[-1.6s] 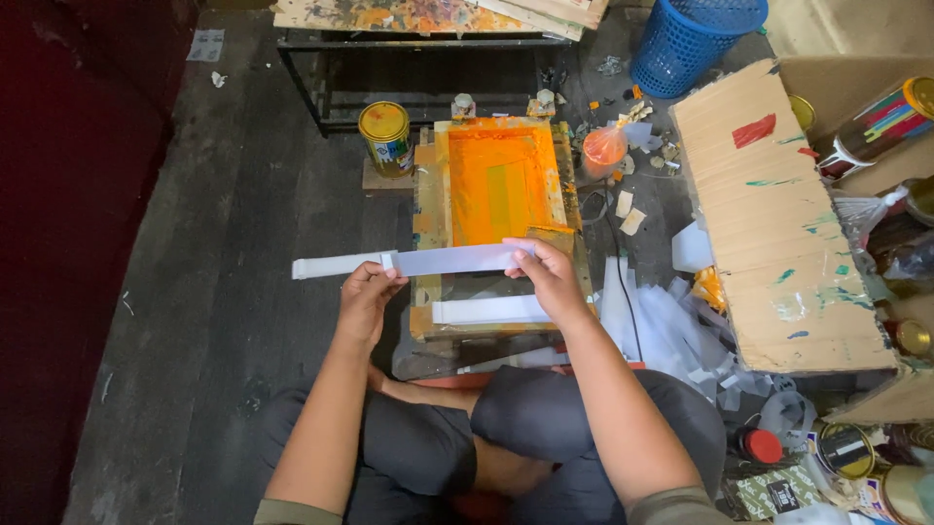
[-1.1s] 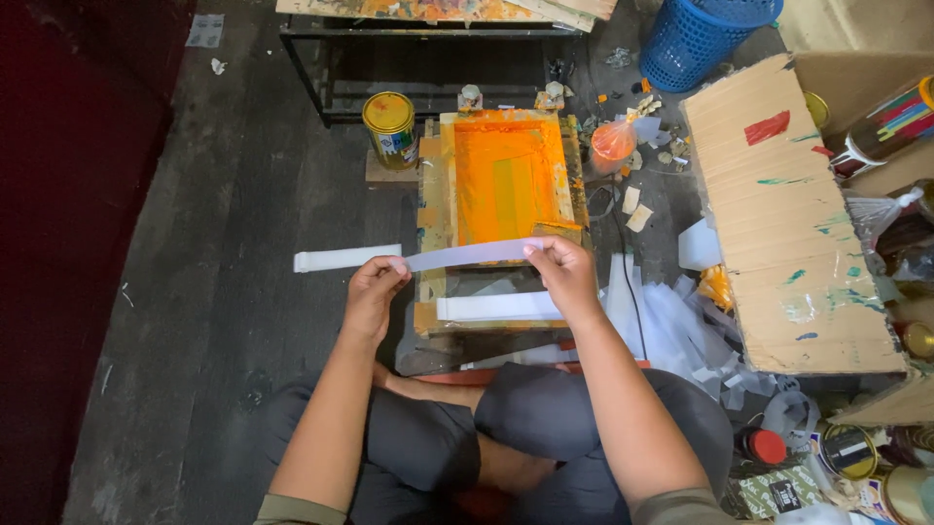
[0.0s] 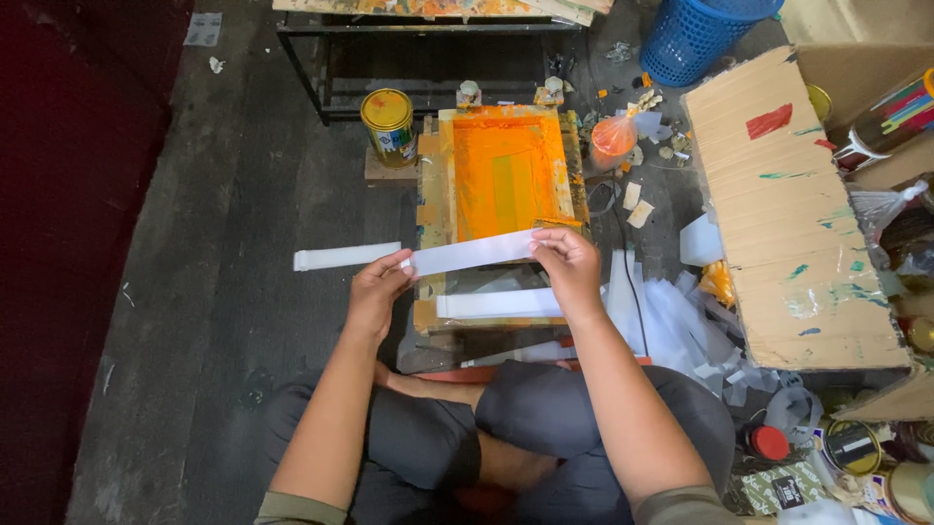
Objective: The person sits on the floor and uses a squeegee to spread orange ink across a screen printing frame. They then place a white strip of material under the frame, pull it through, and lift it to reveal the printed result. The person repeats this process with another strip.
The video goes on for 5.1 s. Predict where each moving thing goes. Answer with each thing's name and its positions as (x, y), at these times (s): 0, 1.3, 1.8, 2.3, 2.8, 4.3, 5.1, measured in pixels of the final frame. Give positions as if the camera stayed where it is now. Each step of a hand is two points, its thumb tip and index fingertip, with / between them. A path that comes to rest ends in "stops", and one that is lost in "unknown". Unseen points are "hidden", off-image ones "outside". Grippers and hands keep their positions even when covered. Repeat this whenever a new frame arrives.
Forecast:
translucent white strip with folded end: (471, 252) (513, 273) (525, 285) (535, 291) (517, 287) (443, 275) (455, 253)
left hand: (412, 271)/(408, 252) (443, 293)/(444, 272) (450, 305)/(456, 285) (453, 309)/(462, 293) (420, 272)/(438, 286) (376, 258)/(380, 277) (385, 259)/(376, 243)
right hand: (533, 248)/(533, 234) (500, 265)/(486, 230) (481, 282)/(466, 242) (473, 291)/(453, 257) (483, 282)/(460, 251) (492, 274)/(475, 245) (526, 252)/(512, 238)

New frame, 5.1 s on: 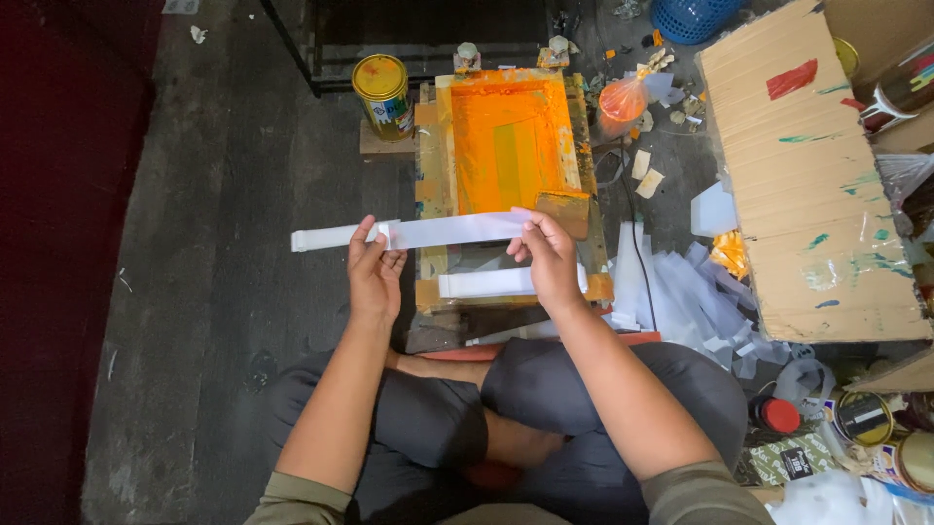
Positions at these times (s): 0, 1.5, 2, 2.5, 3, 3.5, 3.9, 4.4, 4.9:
translucent white strip with folded end: (454, 229) (407, 283) (422, 274) (417, 278) (427, 277) (464, 254) (483, 243) (491, 225) (490, 226)
left hand: (381, 237)/(371, 221) (437, 262)/(457, 241) (428, 261)/(453, 247) (426, 263)/(455, 253) (429, 264)/(457, 259) (428, 265)/(448, 262) (431, 259)/(450, 258) (420, 248)/(421, 237) (414, 248)/(420, 240)
right hand: (528, 226)/(513, 211) (474, 273)/(469, 273) (501, 238)/(494, 236) (491, 255)/(484, 237) (498, 246)/(489, 244) (531, 225)/(522, 219) (554, 217)/(547, 210) (561, 214)/(555, 205) (561, 212)/(557, 203)

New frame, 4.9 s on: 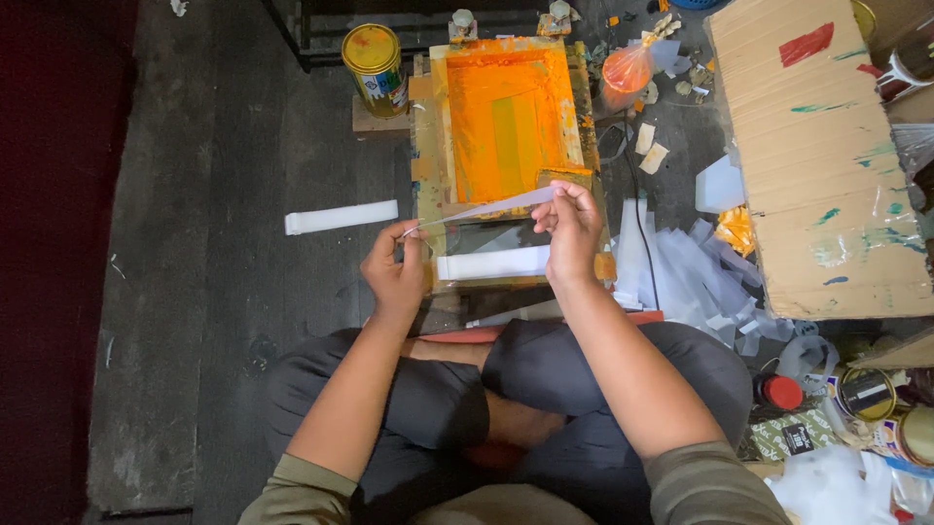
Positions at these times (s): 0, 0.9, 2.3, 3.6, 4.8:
translucent white strip with folded end: (487, 209) (479, 207) (514, 235) (444, 243) (442, 266)
left hand: (409, 232)/(415, 224) (427, 231)/(411, 211) (438, 246)/(436, 233) (426, 243)/(434, 245) (382, 253)/(380, 236)
right hand: (561, 192)/(556, 183) (548, 197)/(561, 190) (477, 235)/(463, 216) (512, 230)/(496, 210) (520, 262)/(515, 251)

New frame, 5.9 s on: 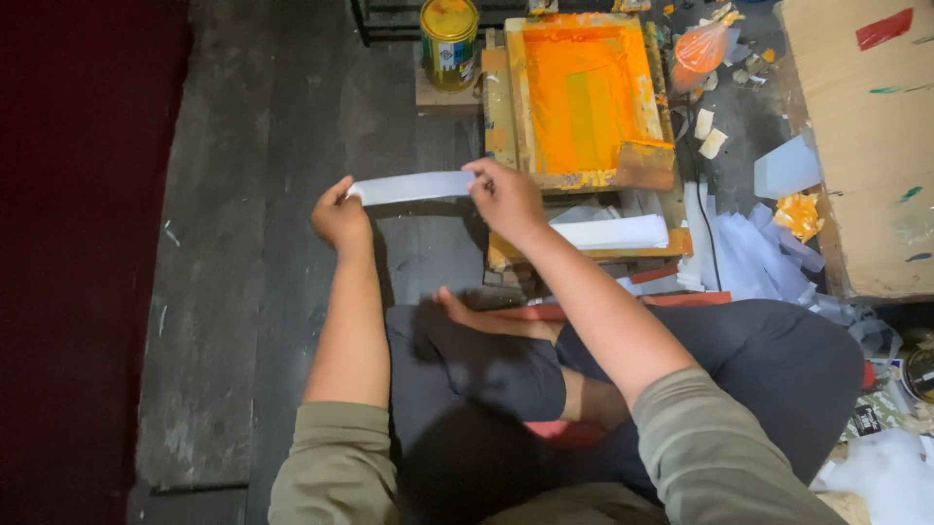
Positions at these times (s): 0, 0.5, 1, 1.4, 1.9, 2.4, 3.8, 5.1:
translucent white strip with folded end: (413, 185) (389, 184) (396, 186) stops
left hand: (354, 200)/(348, 181) (339, 202)/(336, 187) (360, 197)/(348, 180) (368, 199)/(349, 182) (361, 194)/(331, 169) (428, 153)/(414, 113) (522, 262)/(526, 233) (519, 260)/(516, 234)
right hand: (476, 186)/(464, 168) (445, 164)/(430, 153) (441, 168)/(440, 165) (445, 169)/(440, 158) (453, 206)/(446, 176) (664, 201)/(665, 159) (603, 251)/(589, 223) (622, 244)/(608, 224)

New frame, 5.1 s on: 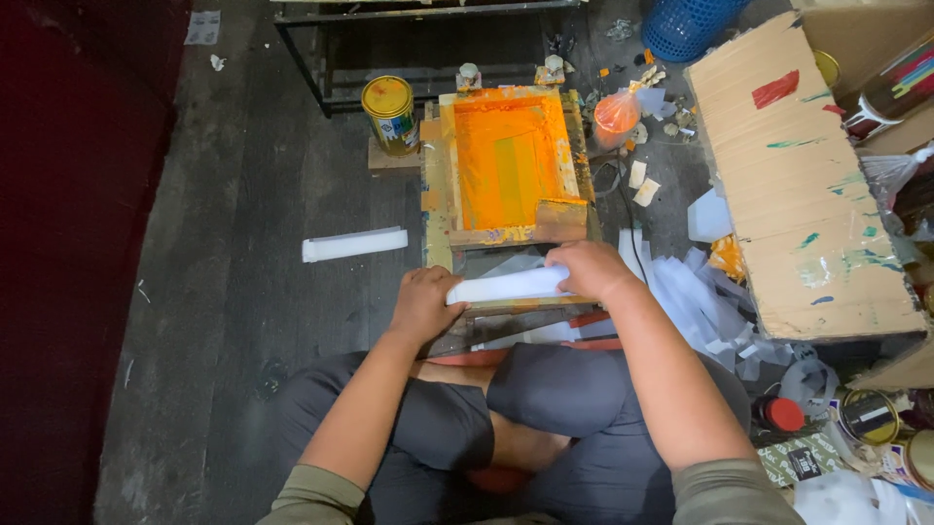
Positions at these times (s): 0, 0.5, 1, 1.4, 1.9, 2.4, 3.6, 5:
translucent white strip with folded end: (511, 284) (513, 278) (504, 268) (504, 264) (506, 237) (517, 256) (504, 251) (476, 253)
left hand: (465, 305)/(461, 281) (464, 302)/(460, 274) (461, 291)/(451, 261) (449, 278)/(444, 259) (445, 264)/(436, 244) (454, 275)/(446, 260) (445, 271)/(434, 262) (433, 268)/(432, 263)
right hand: (561, 287)/(549, 268) (561, 282)/(550, 261) (556, 273)/(550, 249) (558, 268)/(547, 244) (554, 244)/(558, 218) (506, 267)/(502, 259) (535, 236)/(534, 269) (543, 250)/(533, 238)

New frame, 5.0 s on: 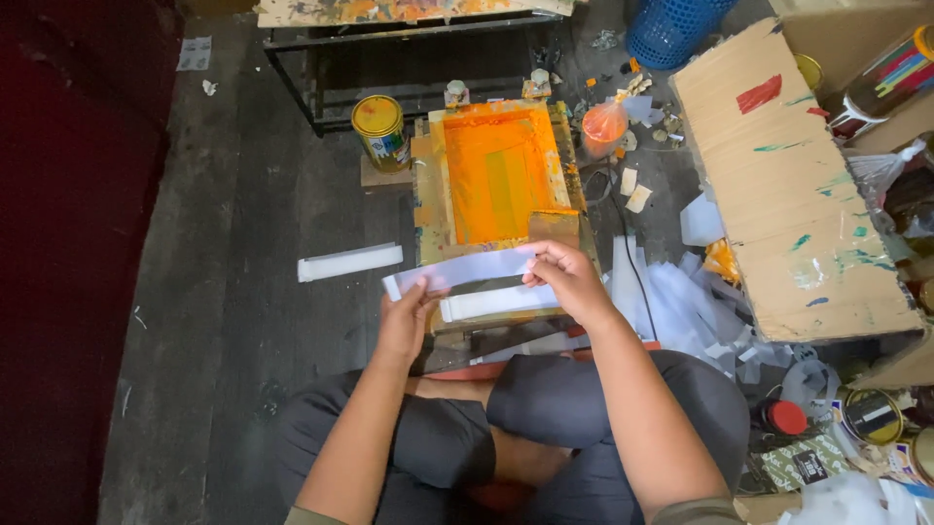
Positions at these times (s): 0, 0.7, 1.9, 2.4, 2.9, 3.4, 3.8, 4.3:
translucent white strip with folded end: (461, 270) (440, 279) (435, 279) (465, 263) (471, 261) (480, 261) stops
left hand: (422, 284)/(421, 279) (442, 288)/(445, 275) (438, 286)/(439, 282) (403, 265)/(400, 262) (410, 274)/(408, 264) (406, 277)/(411, 269) (417, 278)/(414, 262) (417, 275)/(412, 262)
right hand: (530, 263)/(520, 250) (511, 276)/(506, 261) (513, 289)/(502, 279) (538, 273)/(527, 264) (543, 261)/(536, 249) (558, 253)/(545, 246) (538, 253)/(541, 244) (537, 251)/(546, 224)

